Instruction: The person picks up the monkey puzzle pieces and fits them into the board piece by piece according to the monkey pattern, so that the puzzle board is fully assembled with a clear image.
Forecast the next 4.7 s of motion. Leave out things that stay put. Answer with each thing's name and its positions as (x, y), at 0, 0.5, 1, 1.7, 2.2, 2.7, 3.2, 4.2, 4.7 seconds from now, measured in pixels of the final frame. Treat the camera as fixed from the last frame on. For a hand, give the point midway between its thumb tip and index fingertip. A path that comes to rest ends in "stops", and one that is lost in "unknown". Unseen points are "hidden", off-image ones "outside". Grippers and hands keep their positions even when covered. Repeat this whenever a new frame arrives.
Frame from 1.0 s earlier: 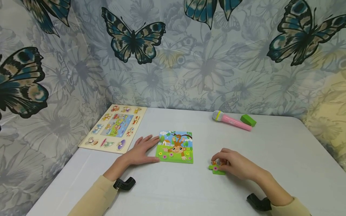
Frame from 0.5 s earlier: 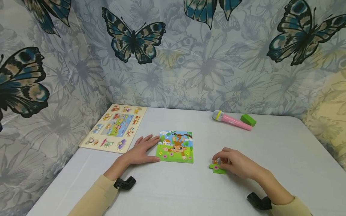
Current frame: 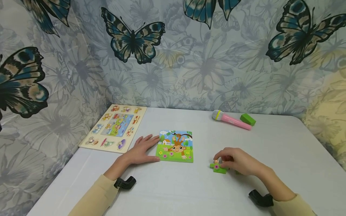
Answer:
green jigsaw piece with pink flower and monkey face: (219, 166) (215, 165) (202, 159) (189, 153) (181, 151) (175, 151) stops
right hand: (222, 164) (220, 162) (207, 156) (193, 150) (183, 148) (177, 149) (175, 150) (174, 153) (174, 154)

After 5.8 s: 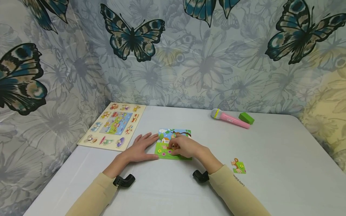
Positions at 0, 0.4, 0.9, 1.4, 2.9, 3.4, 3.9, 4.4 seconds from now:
right hand: (174, 153) (173, 153) (174, 154) (174, 154) (203, 147) (223, 150) (232, 156) (235, 160)

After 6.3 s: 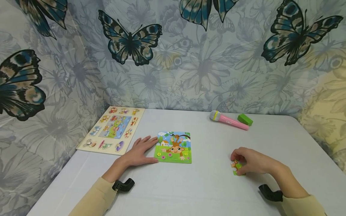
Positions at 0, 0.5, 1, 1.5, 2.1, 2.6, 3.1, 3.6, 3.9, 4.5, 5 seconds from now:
green corner jigsaw piece with monkey arm and yellow flower: (237, 167) (238, 168) (238, 167) (239, 168) (239, 168) (240, 168) (236, 166) (226, 161) (219, 158) (205, 154) (194, 150)
right hand: (240, 169) (240, 169) (240, 169) (240, 168) (241, 167) (242, 165) (239, 162) (229, 158) (222, 155) (208, 150) (197, 147)

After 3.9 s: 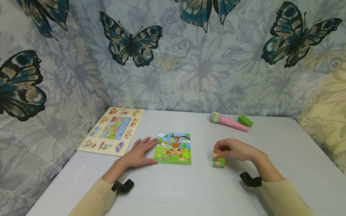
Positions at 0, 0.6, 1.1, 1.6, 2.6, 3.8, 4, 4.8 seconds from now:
green corner jigsaw piece with monkey arm and yellow flower: (218, 160) (205, 155) (194, 151) (185, 149) (184, 149) (184, 154) stops
right hand: (222, 156) (208, 151) (197, 148) (188, 147) (187, 146) (186, 154) stops

